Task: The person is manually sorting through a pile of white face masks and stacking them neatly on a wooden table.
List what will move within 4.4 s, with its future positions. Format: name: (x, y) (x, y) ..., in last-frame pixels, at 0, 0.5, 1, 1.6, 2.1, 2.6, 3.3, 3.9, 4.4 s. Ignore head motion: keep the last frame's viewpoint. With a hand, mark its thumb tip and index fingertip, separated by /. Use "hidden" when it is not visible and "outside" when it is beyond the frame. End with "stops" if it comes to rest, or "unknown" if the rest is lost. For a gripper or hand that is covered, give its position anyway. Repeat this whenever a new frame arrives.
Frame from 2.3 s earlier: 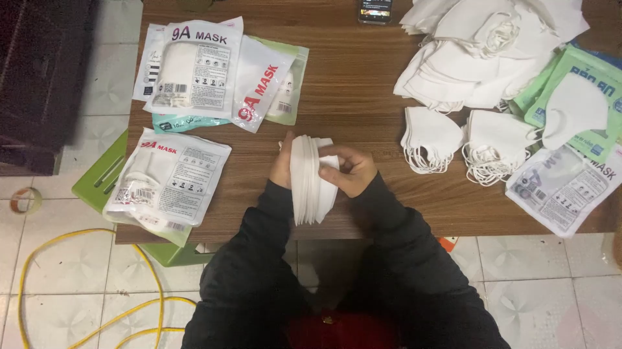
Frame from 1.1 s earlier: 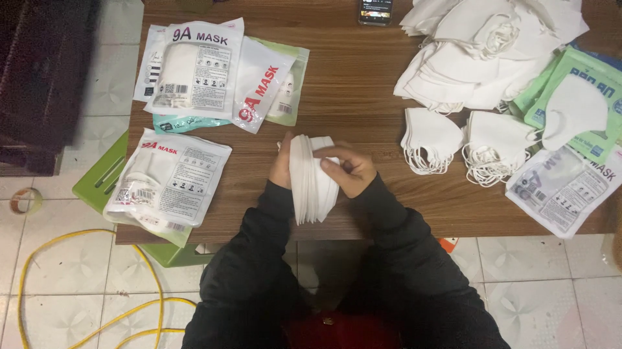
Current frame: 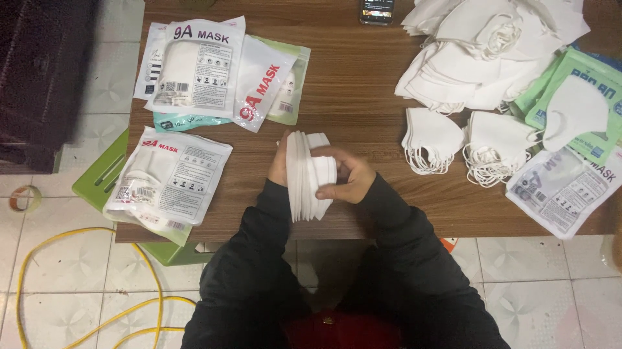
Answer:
right hand: (315, 195)/(311, 150) (315, 185)/(312, 145) (324, 161)/(317, 141) (323, 163)/(318, 153) (321, 161)/(316, 149) (317, 173)/(316, 149) (319, 165)/(315, 153) (318, 169)/(320, 137) (321, 167)/(318, 152)

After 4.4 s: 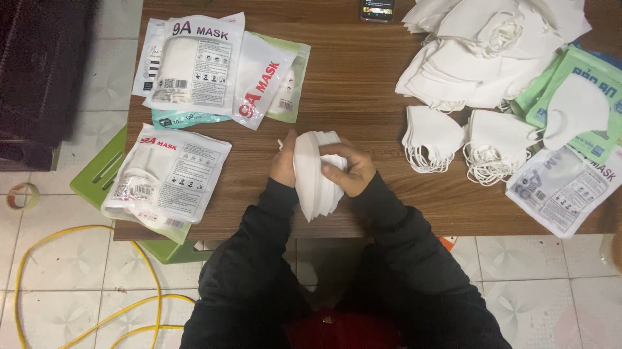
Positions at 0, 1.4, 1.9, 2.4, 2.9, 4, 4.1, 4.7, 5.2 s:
thick stack of white masks: (317, 174) (317, 176) (318, 174) (321, 157) (326, 137) (339, 142) (332, 129) (248, 109) (251, 109)
left hand: (295, 132)/(304, 140) (292, 132)/(300, 141) (292, 131)/(301, 140) (276, 122)/(281, 121) (326, 154)/(325, 149) (331, 162)/(317, 145) (325, 154)/(311, 141) (260, 130)/(251, 118) (263, 128)/(255, 115)
right hand: (321, 166)/(318, 152) (319, 170)/(320, 142) (324, 159)/(320, 138) (334, 146)/(361, 108) (344, 142)/(375, 108) (350, 148)/(370, 123) (378, 152)/(398, 130) (532, 230)/(560, 195) (537, 213)/(553, 192)

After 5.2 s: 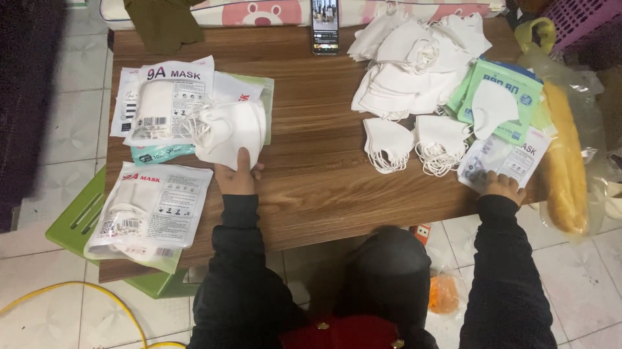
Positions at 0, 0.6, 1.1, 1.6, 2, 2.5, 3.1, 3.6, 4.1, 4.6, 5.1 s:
thick stack of white masks: (229, 133) (233, 133) (235, 134) (232, 136) (227, 135) (213, 132) (327, 178) (328, 179) (340, 154) (348, 148) (335, 158)
white 9A mask pouch with purple lettering: (503, 161) (504, 164) (499, 173) (509, 163) (444, 161) (297, 165) (285, 162) (285, 162) (293, 171) (296, 181) (285, 182)
left hand: (243, 148)/(233, 139) (246, 148)/(237, 143) (249, 149)/(238, 143) (245, 152)/(235, 144) (240, 149)/(229, 141) (228, 146)/(217, 141) (315, 194)/(316, 191) (318, 193)/(321, 186) (320, 186)/(301, 167) (333, 206)/(320, 181) (317, 199)/(312, 181)
right hand: (482, 193)/(490, 174) (468, 184)/(475, 177) (470, 218)/(464, 186) (487, 186)/(489, 184) (447, 154)/(455, 141) (282, 153)/(286, 136) (332, 167)/(323, 152) (320, 159)/(323, 157) (337, 161)/(343, 150) (334, 150)/(347, 144) (338, 153)/(369, 158)

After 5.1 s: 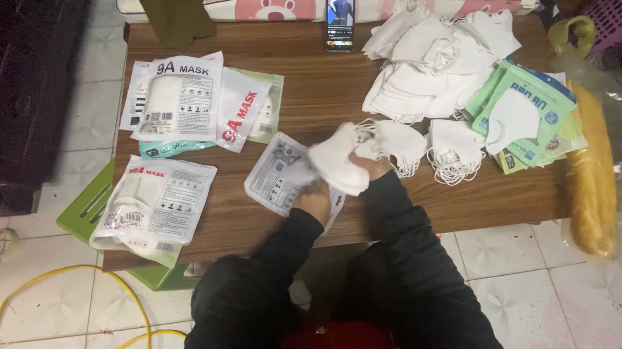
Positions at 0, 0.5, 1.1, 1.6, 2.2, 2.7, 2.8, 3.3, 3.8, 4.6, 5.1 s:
thick stack of white masks: (345, 158) (329, 183) (327, 185) (304, 179) (301, 195) hidden hidden hidden hidden hidden hidden
white 9A mask pouch with purple lettering: (292, 180) (282, 184) (274, 189) (297, 187) (309, 211) (241, 210) (188, 214) (154, 198) (170, 198) stops
small stack of white masks: (403, 146) (403, 146) (403, 146) (403, 146) (403, 146) (403, 146) (403, 146) (403, 146) (388, 146) (382, 166) (372, 176)
left hand: (323, 199)/(319, 181) (315, 187)/(308, 183) (306, 185)/(303, 178) (338, 198)/(333, 189) (283, 206)/(264, 190) (211, 240)/(197, 225) (161, 248)/(159, 239) (143, 246)/(143, 212) (336, 196)/(335, 175) (306, 207)/(305, 195) (311, 198)/(311, 187)
right hand: (348, 154)/(380, 159) (330, 178)/(327, 168) (321, 190)/(324, 177) (320, 187)/(322, 173) (334, 182)/(332, 169) (318, 187)/(312, 175) (323, 184)/(316, 173) (341, 179)/(342, 168) (394, 139)/(397, 128) (373, 162)/(391, 131) (362, 171)/(373, 145)

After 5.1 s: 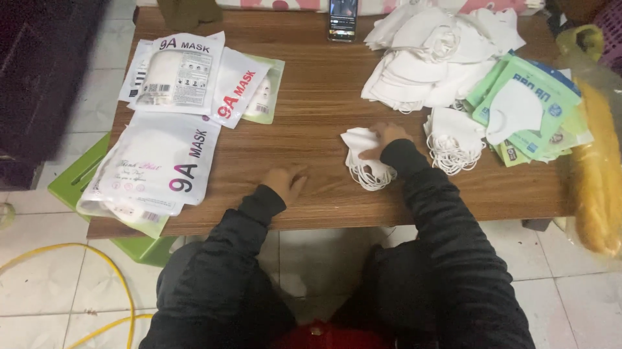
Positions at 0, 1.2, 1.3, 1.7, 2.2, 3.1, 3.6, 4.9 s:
thin bunch of white masks: hidden (310, 162) (310, 165) (314, 161) (310, 169) (306, 166) (320, 173) (314, 169)
left hand: (304, 178)/(305, 168) (287, 147)/(292, 137) (284, 149)/(290, 138) (290, 144)/(296, 138) (289, 152)/(293, 148) (294, 146)/(298, 145) (304, 151)/(307, 148) (295, 149)/(300, 147)
right hand: (358, 155)/(370, 130) (353, 147)/(361, 127) (361, 152)/(373, 124) (357, 149)/(369, 123) (358, 148)/(368, 128) (333, 144)/(333, 140) (321, 155)/(321, 150) (361, 150)/(370, 134)

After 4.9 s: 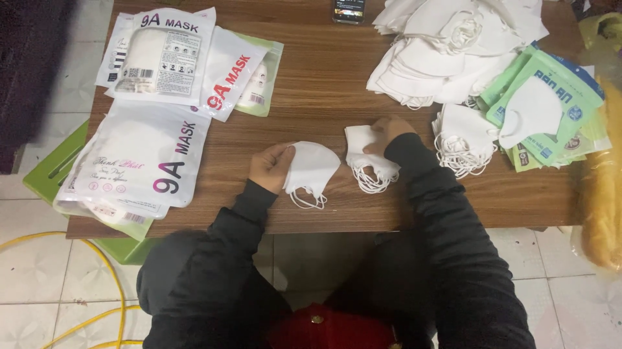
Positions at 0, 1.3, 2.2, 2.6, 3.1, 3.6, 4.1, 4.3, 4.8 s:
single white mask: hidden hidden hidden hidden hidden (364, 148) (383, 102) (364, 132) (320, 175)
right hand: (364, 147)/(374, 128) (328, 150)/(328, 146) (353, 136)/(357, 124) (358, 152)/(372, 129) (363, 150)/(372, 131) (364, 128)/(366, 125) (399, 90)/(401, 90) (382, 98)/(383, 94) (320, 157)/(319, 150)

